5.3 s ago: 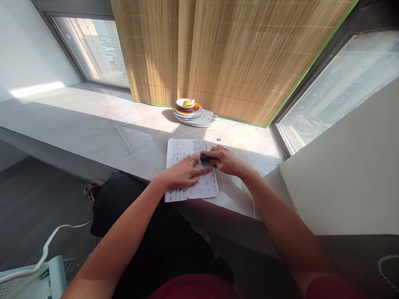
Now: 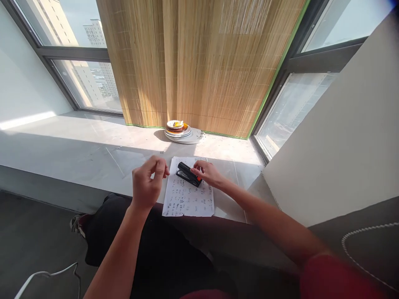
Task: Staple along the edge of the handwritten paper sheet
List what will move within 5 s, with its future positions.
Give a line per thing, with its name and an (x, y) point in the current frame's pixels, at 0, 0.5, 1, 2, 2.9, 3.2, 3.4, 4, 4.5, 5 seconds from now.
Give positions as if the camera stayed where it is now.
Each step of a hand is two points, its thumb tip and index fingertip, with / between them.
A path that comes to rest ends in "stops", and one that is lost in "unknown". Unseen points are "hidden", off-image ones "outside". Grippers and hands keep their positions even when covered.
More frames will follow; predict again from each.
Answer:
black stapler: (189, 174) (190, 171) (190, 171) (189, 170) (189, 171) (195, 167) (193, 172) (190, 170) (193, 173) (193, 173)
left hand: (165, 165)/(168, 175) (183, 183)/(183, 170) (183, 181)/(181, 170) (157, 158)/(165, 156) (166, 169)/(173, 166) (161, 165)/(164, 162) (167, 163)/(169, 159) (188, 183)/(188, 177) (165, 152)/(168, 151) (160, 158)/(165, 156)
right hand: (191, 168)/(194, 171) (194, 174)/(190, 169) (204, 162)/(205, 171) (193, 174)/(189, 170) (192, 182)/(183, 183) (195, 170)/(195, 165) (193, 172)/(193, 166) (184, 189)/(179, 187) (215, 157)/(211, 155) (213, 161)/(211, 157)

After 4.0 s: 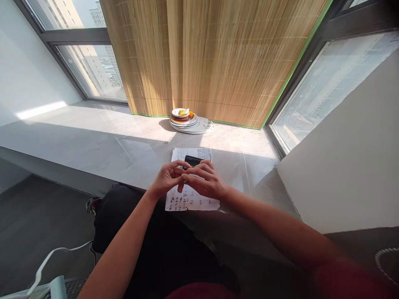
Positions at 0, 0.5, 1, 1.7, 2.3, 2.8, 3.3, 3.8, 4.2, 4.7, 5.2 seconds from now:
small strip of staples: hidden hidden hidden (170, 151) (177, 156) (178, 160) (166, 158) (156, 157) (163, 156) (171, 150) (177, 157)
left hand: (190, 176)/(191, 169) (168, 142)/(171, 141) (163, 148)/(169, 146) (172, 144)/(174, 148) (182, 154)/(178, 153) (180, 160)/(180, 156) (176, 158)/(178, 152) (156, 158)/(162, 151) (163, 158)/(165, 157) (175, 151)/(174, 149) (181, 157)/(180, 155)
right hand: (186, 181)/(181, 179) (222, 148)/(218, 146) (219, 152)/(217, 148) (193, 167)/(190, 158) stops

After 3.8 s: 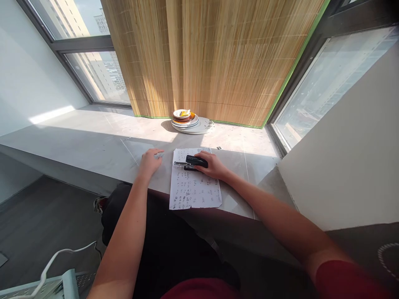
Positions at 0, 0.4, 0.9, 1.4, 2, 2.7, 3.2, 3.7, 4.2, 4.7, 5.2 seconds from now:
black stapler: (196, 163) (196, 163) (196, 163) (197, 163) (197, 162) (196, 162) (198, 164) (196, 170) (199, 169) (218, 175) (218, 175)
small strip of staples: (158, 157) (165, 156) (172, 150) (178, 157) (181, 161) hidden hidden hidden hidden hidden hidden
left hand: (158, 158)/(164, 151) (165, 158)/(167, 157) (176, 151)/(175, 149) (182, 157)/(181, 155) (183, 161)/(185, 158) (185, 165)/(186, 163) (178, 167)/(183, 166) (186, 169)/(184, 166) (177, 157)/(175, 156) (167, 151)/(168, 152) (134, 150)/(135, 150)
right hand: (194, 166)/(192, 159) (194, 166)/(192, 159) (194, 167)/(192, 159) (194, 167)/(192, 159) (194, 167)/(193, 160) (195, 167)/(193, 159) (196, 166)/(194, 160) (194, 174)/(190, 166) (197, 173)/(194, 164) (213, 156)/(213, 150) (163, 150)/(163, 143)

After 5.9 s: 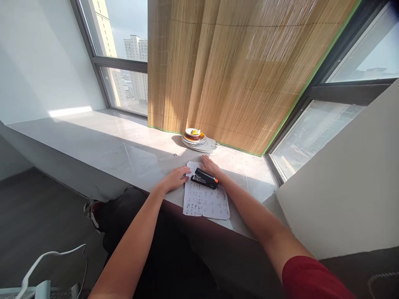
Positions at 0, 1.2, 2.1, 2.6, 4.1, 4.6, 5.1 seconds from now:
left hand: (188, 176)/(192, 173) (193, 185)/(192, 171) (187, 164)/(192, 167) (179, 165)/(181, 162) (175, 158)/(179, 156) (173, 161)/(175, 161) (183, 157)/(181, 160)
right hand: (201, 164)/(199, 156) (218, 170)/(222, 181) (210, 180)/(205, 182) (209, 177)/(217, 178) (229, 171)/(228, 172) (226, 166)/(223, 163) (206, 178)/(203, 167)

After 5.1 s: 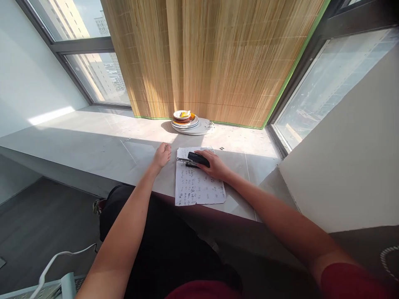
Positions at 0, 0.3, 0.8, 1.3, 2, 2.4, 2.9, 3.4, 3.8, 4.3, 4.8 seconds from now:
black stapler: (198, 160) (198, 159) (198, 159) (198, 160) (203, 160) (199, 165) (212, 149) (229, 159) (222, 162) (221, 161) (213, 162)
handwritten paper sheet: (199, 176) (199, 176) (199, 176) (199, 176) (199, 176) (199, 176) (200, 176) (193, 173) stops
left hand: (171, 145)/(169, 149) (175, 147)/(177, 150) (183, 159)/(185, 154) (187, 161)/(189, 158) (182, 162)/(185, 164) (188, 164)/(187, 159) (191, 165)/(193, 157) (191, 169)/(199, 166) (189, 174)/(208, 172) (199, 176)/(209, 172) (203, 182)/(212, 177)
right hand: (198, 164)/(193, 152) (198, 164)/(194, 153) (198, 164)/(194, 153) (198, 164)/(195, 154) (204, 162)/(200, 155) (199, 167)/(195, 158) (210, 153)/(210, 147) (228, 163)/(224, 158) (220, 167)/(215, 163) (218, 165)/(214, 162) (207, 167)/(199, 160)

